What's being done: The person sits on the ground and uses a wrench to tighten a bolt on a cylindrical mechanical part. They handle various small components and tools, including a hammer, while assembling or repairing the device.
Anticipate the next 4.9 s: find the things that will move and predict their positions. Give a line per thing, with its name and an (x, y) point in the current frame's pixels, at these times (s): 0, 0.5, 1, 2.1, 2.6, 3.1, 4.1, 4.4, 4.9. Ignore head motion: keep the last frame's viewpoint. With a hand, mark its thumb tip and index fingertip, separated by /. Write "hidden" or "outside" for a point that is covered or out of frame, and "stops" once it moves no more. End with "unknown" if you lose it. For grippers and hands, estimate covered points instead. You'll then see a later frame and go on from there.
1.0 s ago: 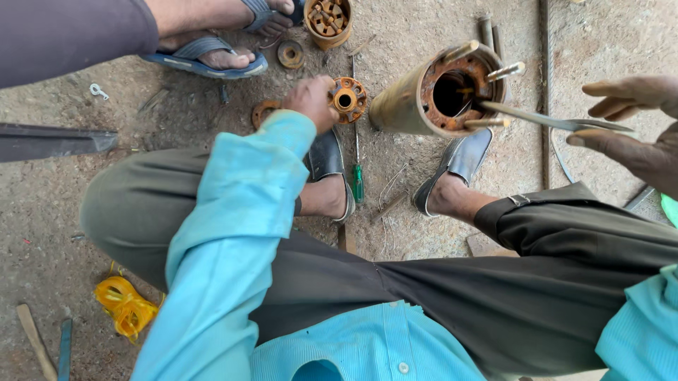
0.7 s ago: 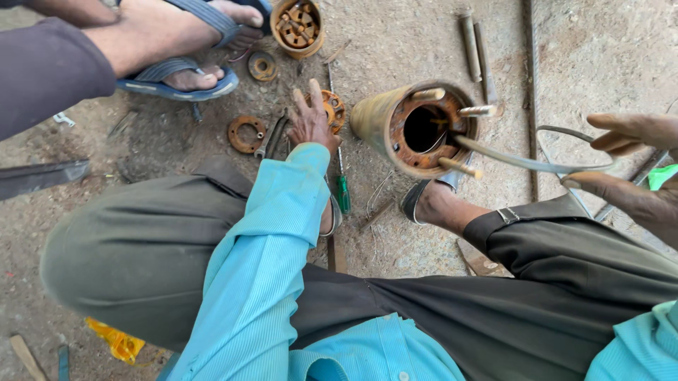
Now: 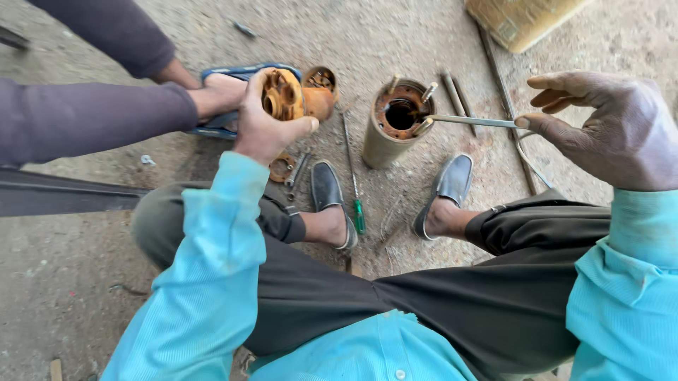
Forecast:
rusty orange flanged bearing housing: (295, 99) (359, 262) (377, 281) (402, 239) (387, 224) (380, 208) (366, 210) (361, 208) (362, 202)
flat gray motor cable: (509, 124) (541, 128) (541, 128) (541, 128) (541, 128) (541, 128) (603, 110) outside outside
left hand: (319, 124)/(289, 70) (298, 265)/(372, 187) (323, 225)/(426, 222) (373, 195)/(422, 192) (370, 191)/(416, 195) (343, 182)/(403, 185) (334, 204)/(372, 169) (346, 185)/(376, 164) (335, 79)/(336, 75)
right hand: (523, 118)/(533, 81) (375, 314)/(404, 250) (367, 325)/(405, 276) (391, 304)/(391, 209) (373, 304)/(361, 230) (382, 303)/(359, 270) outside unknown

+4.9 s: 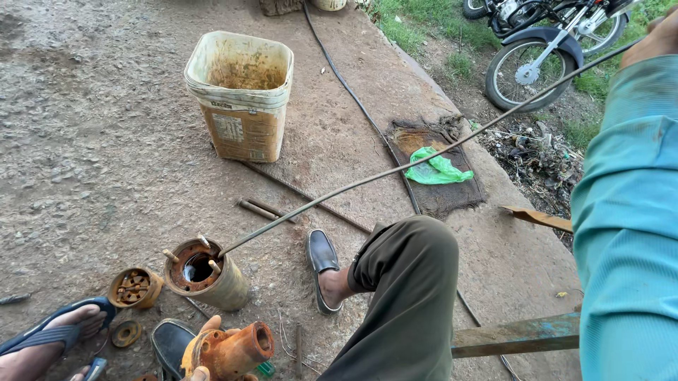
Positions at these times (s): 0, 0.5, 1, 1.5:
rusty orange flanged bearing housing: (229, 353) (142, 273) (118, 299) (151, 296)
flat gray motor cable: (429, 157) (399, 214) (187, 233) (178, 254)
left hand: (122, 285)/(125, 278) (116, 330)/(81, 230) (64, 356)/(72, 241) (123, 339)/(108, 237)
right hand: outside (381, 139)/(369, 118) (242, 220)/(218, 202) (245, 236)/(205, 226)

